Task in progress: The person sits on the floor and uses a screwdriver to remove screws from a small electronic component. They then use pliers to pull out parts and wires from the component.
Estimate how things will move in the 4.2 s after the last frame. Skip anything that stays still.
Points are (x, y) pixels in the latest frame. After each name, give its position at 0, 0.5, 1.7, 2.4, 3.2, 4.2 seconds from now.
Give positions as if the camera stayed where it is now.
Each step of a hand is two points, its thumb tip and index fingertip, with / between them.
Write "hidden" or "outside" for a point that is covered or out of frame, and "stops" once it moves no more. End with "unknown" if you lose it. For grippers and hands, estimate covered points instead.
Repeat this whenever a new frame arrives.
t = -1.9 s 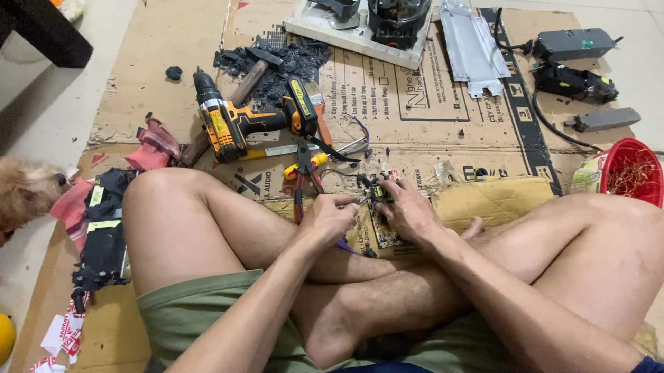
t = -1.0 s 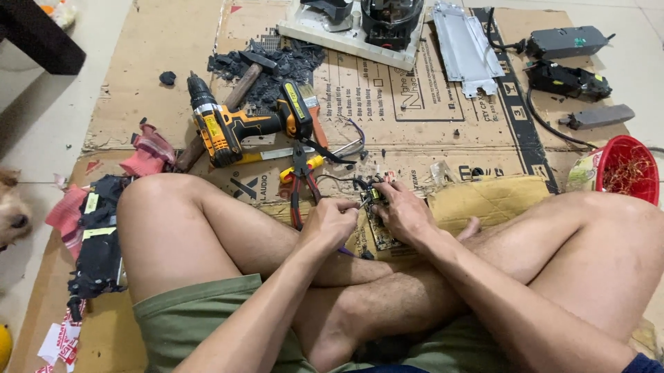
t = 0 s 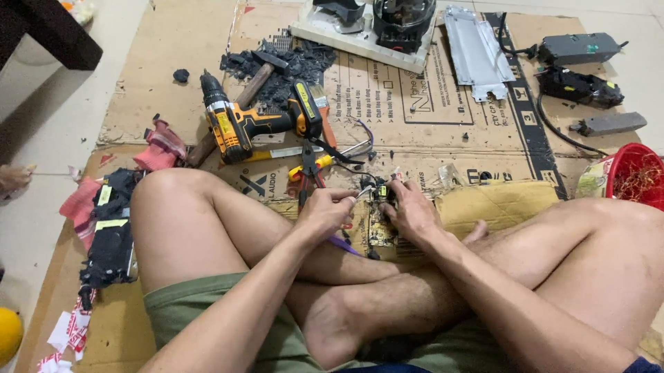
left hand: (355, 204)/(361, 195) (357, 209)/(366, 201) (369, 228)/(372, 223) (369, 220)/(374, 217) (360, 214)/(366, 216) (372, 224)/(378, 218)

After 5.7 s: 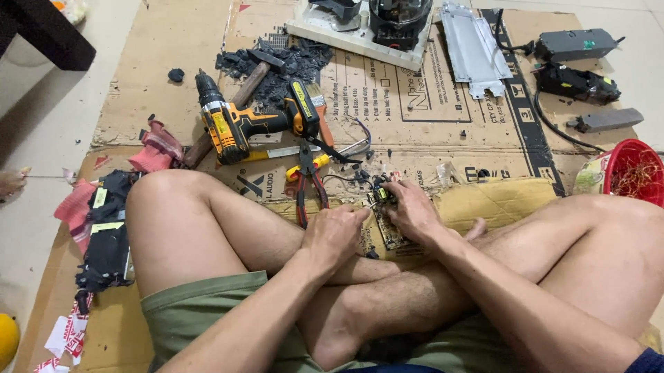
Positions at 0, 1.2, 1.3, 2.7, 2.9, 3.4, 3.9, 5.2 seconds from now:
small circuit board with wires: (389, 217) (387, 218) (387, 216) (387, 211) (397, 213) (396, 209) (404, 206) (423, 204)
screwdriver with amber handle: (365, 209) hidden hidden (349, 183) (358, 205) (368, 207) stops
red and black pliers: (308, 179) (308, 179) (308, 179) (308, 179) (308, 179) (306, 171) (327, 160) (398, 203)
left hand: (354, 222)/(367, 218) (373, 221)/(374, 218) (370, 217)/(374, 215) (351, 198)/(352, 190) (355, 212)/(358, 209) (336, 199)/(310, 180) (323, 191)/(317, 172) (391, 234)/(377, 226)
right hand: (383, 212)/(382, 189) (383, 208)/(380, 189) (383, 208)/(380, 189) (386, 194)/(392, 184) (387, 192)/(394, 192) (387, 206)/(395, 195) (419, 175)/(421, 178) (436, 157)/(436, 177)

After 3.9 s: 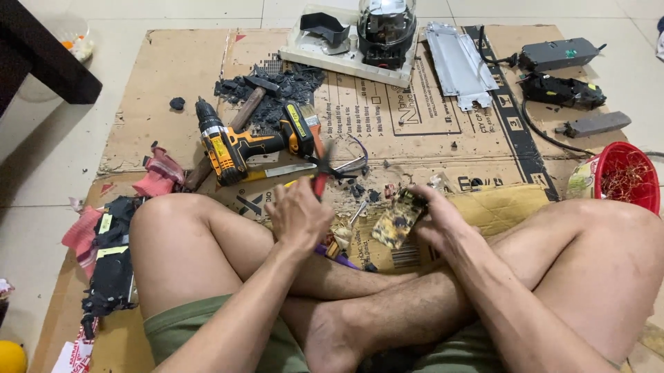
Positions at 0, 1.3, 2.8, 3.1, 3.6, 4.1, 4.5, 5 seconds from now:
small circuit board with wires: (397, 220) (414, 217) (399, 236) stops
screwdriver with amber handle: (349, 225) (349, 225) (349, 225) (349, 225) (349, 225) (348, 220) (353, 231) (374, 227)
red and black pliers: (321, 178) (391, 217) (357, 214) (350, 217) (329, 201) (314, 208) stops
left hand: (318, 208)/(313, 191) (386, 248)/(373, 240) (340, 220)/(345, 213) (327, 226)/(335, 213) (323, 227)/(317, 210) (346, 247)/(342, 230) (363, 244)/(357, 234) (385, 243)/(382, 239)
right hand: (410, 189)/(413, 192) (422, 172)/(426, 190) (407, 183)/(388, 198) (387, 204)/(386, 206) (400, 214)/(408, 201) (397, 214)/(404, 205) (395, 210)/(402, 209) (397, 219)/(398, 208)

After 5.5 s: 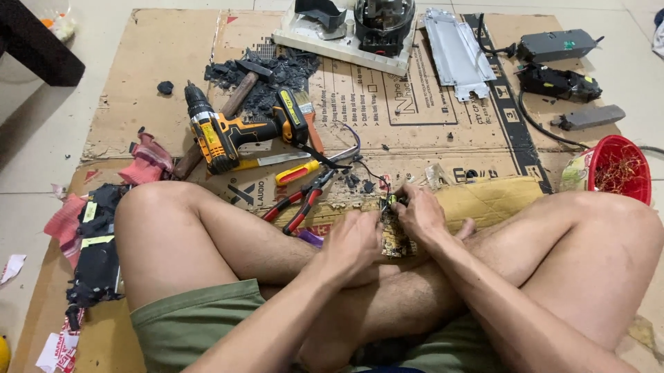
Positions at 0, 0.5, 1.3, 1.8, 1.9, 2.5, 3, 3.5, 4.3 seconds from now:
small circuit board with wires: (393, 225) (394, 232) (396, 200) (386, 219) (388, 215) (383, 221) (386, 212) (386, 211) (392, 205)
left hand: (379, 230)/(379, 230) (387, 206)/(385, 209) (387, 222)/(386, 223) (380, 217)/(376, 217) (379, 229)/(378, 228) (374, 226)/(374, 226) (382, 233)/(386, 231) (376, 231)/(380, 229) (380, 227)/(381, 224)
right hand: (392, 205)/(393, 198) (392, 206)/(395, 198) (390, 207)/(389, 201) (388, 208)/(392, 199) (388, 210)/(393, 201) (396, 209)/(391, 202) (397, 216)/(394, 193) stops

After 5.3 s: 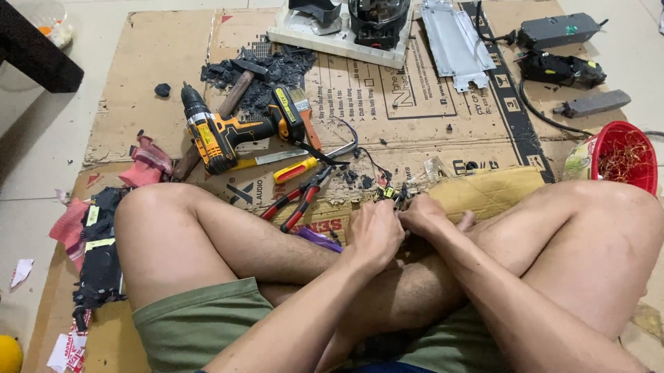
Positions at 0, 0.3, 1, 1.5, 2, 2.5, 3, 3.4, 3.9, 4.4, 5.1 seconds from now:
small circuit board with wires: (391, 198) (389, 190) (397, 194) (395, 197) (393, 200) (374, 194) (378, 211) (378, 205) (384, 200) (384, 197) (377, 194)
screwdriver with amber handle: hidden hidden hidden hidden (385, 204) (331, 202) (352, 217) (361, 207) hidden hidden (352, 193)
left hand: (393, 219)/(394, 226) (397, 214)/(396, 223) (403, 218)/(393, 225) (405, 208)/(398, 211) (391, 219)/(392, 218) (343, 206)/(334, 199) (349, 224)/(348, 226) (362, 221)/(366, 216) (367, 209)/(372, 211) (373, 194)/(365, 200) (356, 203)/(358, 205)
right hand: (391, 219)/(398, 221) (393, 220)/(400, 218) (396, 216)/(402, 220) (396, 204)/(406, 209) (401, 191)/(413, 203) (352, 200)/(391, 191) (382, 220)/(386, 188) (373, 216)/(388, 208) (386, 206)/(392, 200) (388, 204)/(394, 198) (385, 205)/(393, 194)

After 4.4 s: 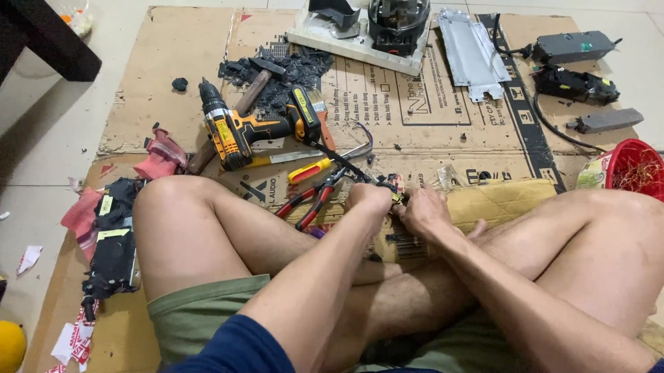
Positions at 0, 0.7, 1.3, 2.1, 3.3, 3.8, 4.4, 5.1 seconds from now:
small circuit board with wires: (397, 202) (393, 198) (391, 202) (372, 171) (437, 191) (440, 192) (427, 196) (442, 205)
screwdriver with amber handle: hidden (368, 195) (346, 209) (346, 209) hidden hidden hidden hidden
red and black pliers: (319, 193) (319, 193) (322, 186) (306, 167) (360, 201) (367, 208) (354, 204) (380, 216)
left hand: (388, 198)/(379, 204) (374, 205)/(374, 208) (316, 204)/(303, 185) (301, 200)/(299, 171) (348, 228)/(347, 201) (351, 235)/(354, 206) (339, 230)/(345, 189) (368, 230)/(361, 219)
right hand: (401, 209)/(406, 204) (400, 210)/(407, 199) (408, 199)/(379, 214) (358, 173)/(375, 175) (428, 184)/(427, 192) (433, 183)/(431, 192) (420, 189)/(420, 198) (487, 197)/(449, 195)

